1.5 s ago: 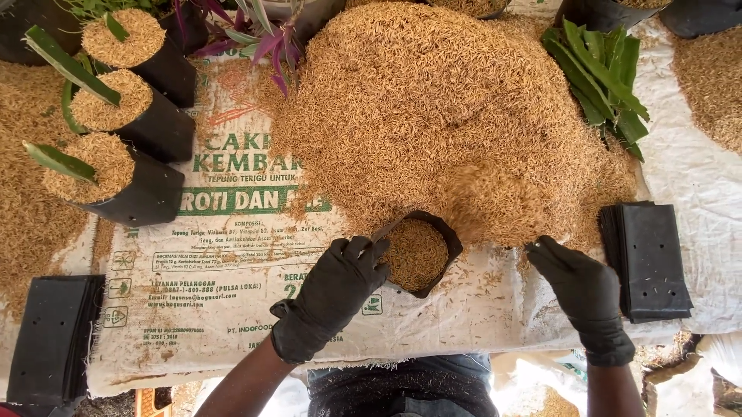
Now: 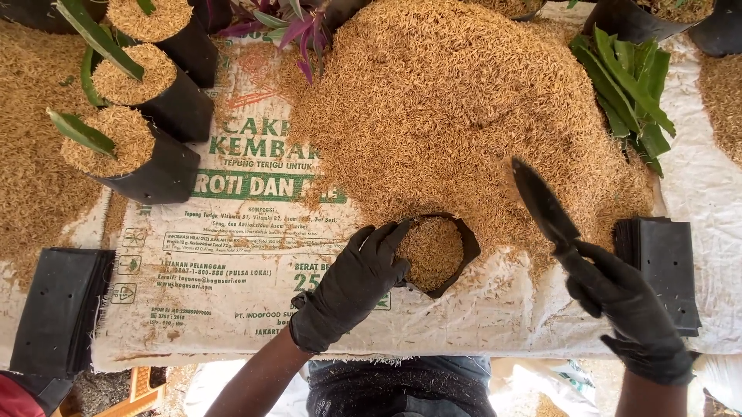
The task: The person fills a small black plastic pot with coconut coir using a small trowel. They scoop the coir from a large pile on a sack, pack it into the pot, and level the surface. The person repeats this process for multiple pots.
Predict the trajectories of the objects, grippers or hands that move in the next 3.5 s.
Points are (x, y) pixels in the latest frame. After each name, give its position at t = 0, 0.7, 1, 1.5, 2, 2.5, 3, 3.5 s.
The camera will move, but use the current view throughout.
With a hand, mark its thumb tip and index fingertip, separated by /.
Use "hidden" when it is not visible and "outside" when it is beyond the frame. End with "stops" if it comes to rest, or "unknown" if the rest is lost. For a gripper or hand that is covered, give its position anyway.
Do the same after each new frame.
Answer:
small black garden trowel: (552, 220) (493, 235) (520, 233) (500, 243) (548, 226) (585, 245) (514, 283) (509, 242)
left hand: (405, 259)/(405, 256) (400, 285)/(403, 277) (393, 283)/(397, 276) (390, 278)/(394, 273) (394, 283)/(397, 273) (429, 317)/(439, 288) (434, 307)/(441, 279) (405, 307)/(410, 292)
right hand: (572, 265)/(559, 256) (463, 241)/(466, 226) (481, 231)/(490, 220) (460, 250)/(471, 239) (518, 222)/(518, 214) (586, 241)/(569, 234) (548, 331)/(538, 306) (520, 260)/(526, 241)

